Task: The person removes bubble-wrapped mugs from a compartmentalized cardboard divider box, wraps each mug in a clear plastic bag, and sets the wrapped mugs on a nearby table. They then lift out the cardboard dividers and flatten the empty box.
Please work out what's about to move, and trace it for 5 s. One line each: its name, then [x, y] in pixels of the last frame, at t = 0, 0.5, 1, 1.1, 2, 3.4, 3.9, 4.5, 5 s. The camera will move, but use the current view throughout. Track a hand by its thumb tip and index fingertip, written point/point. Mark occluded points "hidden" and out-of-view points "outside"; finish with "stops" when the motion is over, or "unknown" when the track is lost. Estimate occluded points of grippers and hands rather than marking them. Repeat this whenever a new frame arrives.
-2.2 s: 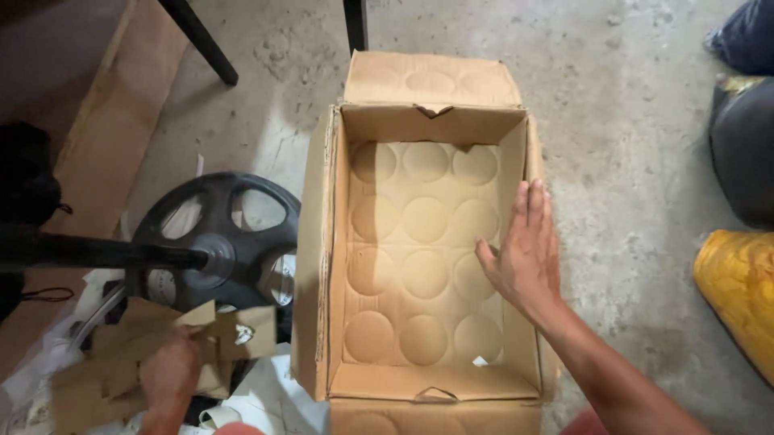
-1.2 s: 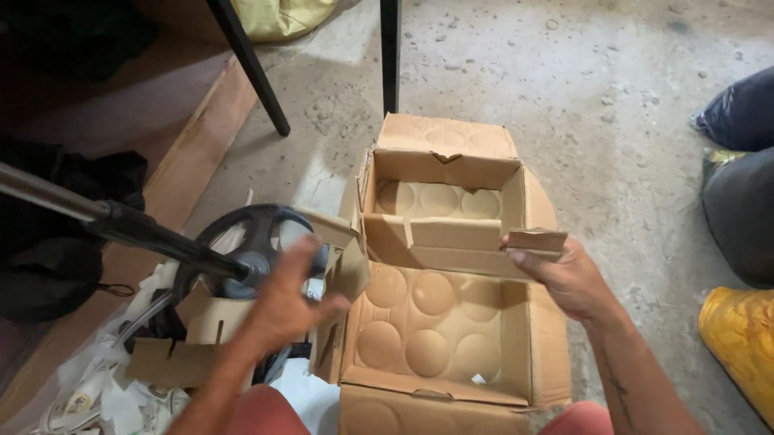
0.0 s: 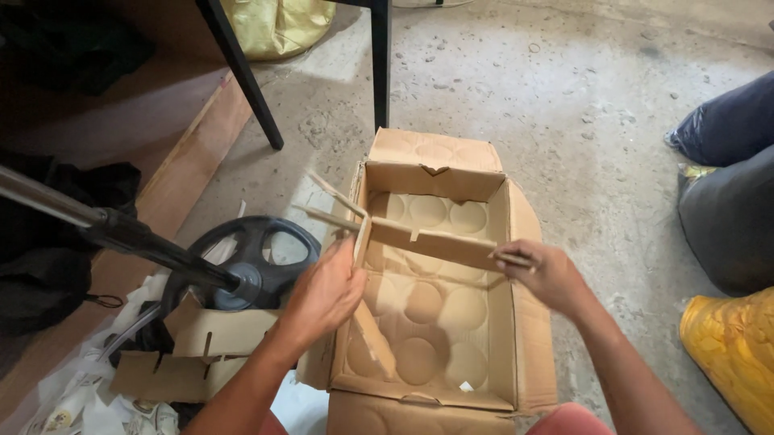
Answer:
long slotted cardboard divider strip: [438, 245] [439, 275] [451, 282] stops
short bent cardboard divider strip: [360, 248] [418, 212] [437, 220] [434, 224] [426, 224] [424, 226] [418, 239] [430, 236] [424, 231]
long slotted cardboard divider strip: [181, 378] [181, 378] [181, 378] [181, 378] [181, 378] [181, 378] [181, 378] [187, 370] [217, 314]
left hand: [356, 264]/[354, 248] [388, 216]/[405, 209] [419, 206]/[422, 215] [418, 214]/[421, 221] [419, 220]/[419, 219] [379, 225]/[386, 205] [228, 344]/[230, 321] [185, 371]/[191, 345] [134, 408]/[153, 397]
right hand: [503, 269]/[498, 260] [465, 368]/[461, 328] [454, 360]/[471, 328] [445, 338]/[476, 318] [438, 300]/[451, 280] [481, 232]/[470, 218] [471, 258]/[468, 227] [480, 252]/[479, 224] [481, 244]/[480, 214]

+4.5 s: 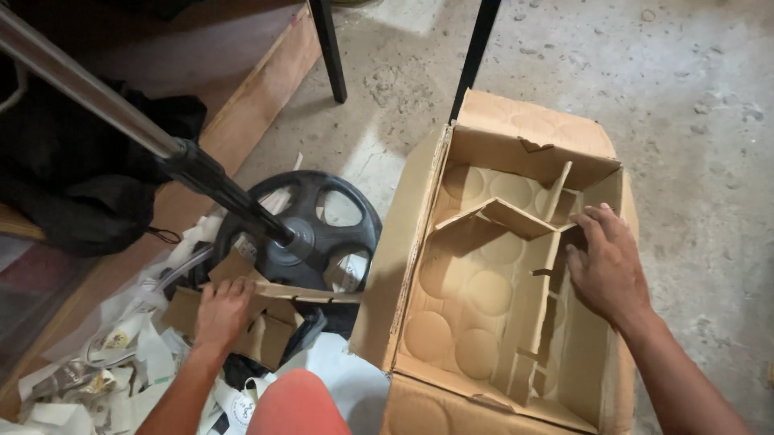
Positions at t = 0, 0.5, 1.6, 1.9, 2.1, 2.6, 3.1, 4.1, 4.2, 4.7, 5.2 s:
long slotted cardboard divider strip: [536, 290] [536, 290] [536, 290] [536, 290] [536, 290] [536, 290] [536, 290] [545, 282] [544, 280] [557, 273] [561, 280]
short bent cardboard divider strip: [514, 220] [511, 214] [526, 195] [533, 193] [529, 190] [531, 183] [522, 202] [511, 214] [509, 216] [516, 213] [505, 216]
long slotted cardboard divider strip: [254, 308] [283, 258] [602, 339] [613, 342] [575, 316] [563, 295] [557, 277] [596, 281] stops
left hand: [242, 303]/[249, 280] [195, 327]/[211, 320] [454, 188]/[450, 178] [477, 170]/[475, 160] [472, 167]/[472, 158] [462, 162]/[465, 155] [438, 179]/[445, 168] [436, 198]/[434, 188] [435, 200]/[433, 189] [517, 231]/[521, 179] [541, 213]/[544, 215]
right hand: [571, 249]/[577, 217] [575, 241]/[583, 207] [583, 407]/[551, 338] [515, 329]/[491, 292] [489, 289]/[482, 265] [474, 275]/[475, 245] [470, 262]/[480, 237] [513, 308]/[558, 265] [515, 306]/[557, 261] [510, 303]/[534, 261] [529, 295]/[538, 254]

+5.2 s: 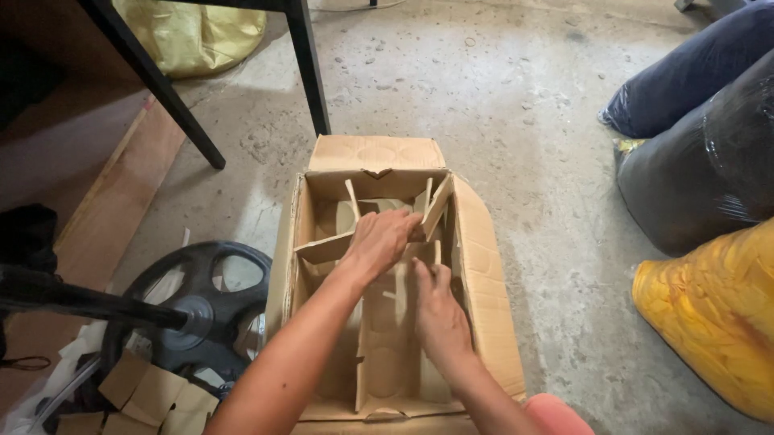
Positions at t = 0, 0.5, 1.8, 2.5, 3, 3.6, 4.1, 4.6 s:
long slotted cardboard divider strip: [432, 284] [423, 283] [416, 297] stops
left hand: [411, 229]/[416, 229] [404, 225]/[420, 220] [324, 271]/[321, 249] [320, 262]/[323, 255] [324, 257]/[328, 252] [325, 255]/[330, 250] [316, 261]/[317, 254] [316, 254]/[315, 253]
right hand: [427, 302]/[422, 264] [417, 299]/[411, 261] [429, 235]/[419, 220] [427, 234]/[420, 231] [422, 218]/[422, 218] [410, 215]/[421, 216] [417, 241]/[424, 223] [414, 250]/[420, 224]

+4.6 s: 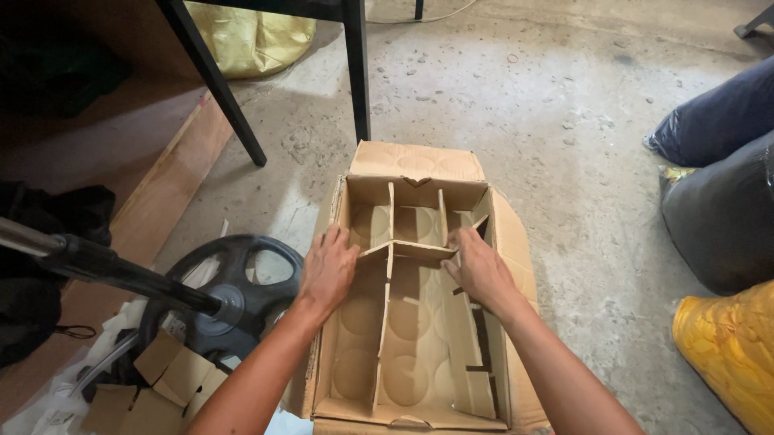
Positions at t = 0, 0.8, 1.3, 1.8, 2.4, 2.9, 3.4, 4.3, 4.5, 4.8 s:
long slotted cardboard divider strip: [455, 307] [455, 307] [454, 291] [442, 302] [461, 298] stops
short three-panel cardboard divider strip: [145, 411] [145, 411] [145, 411] [145, 411] [155, 397] [166, 394] [144, 408] [425, 250] [435, 252] [424, 263]
short creased cardboard divider strip: [183, 375] [183, 375] [183, 375] [183, 375] [183, 375] [191, 363] [177, 377] [173, 406] stops
left hand: [350, 257]/[349, 256] [384, 294]/[373, 268] [394, 334]/[385, 298] [258, 317]/[254, 313] [186, 383]/[131, 427] [172, 373]/[116, 409] [126, 405]/[106, 409] [405, 251]/[402, 224] [395, 246]/[389, 221] [347, 224]/[338, 204]
right hand: [446, 263]/[453, 237] [469, 274]/[490, 263] [444, 318]/[460, 292] [431, 317]/[459, 279] [436, 329]/[459, 295] [439, 312]/[463, 278] [454, 294]/[474, 257] [465, 278]/[470, 248] [468, 280]/[458, 264] [477, 282]/[475, 265]

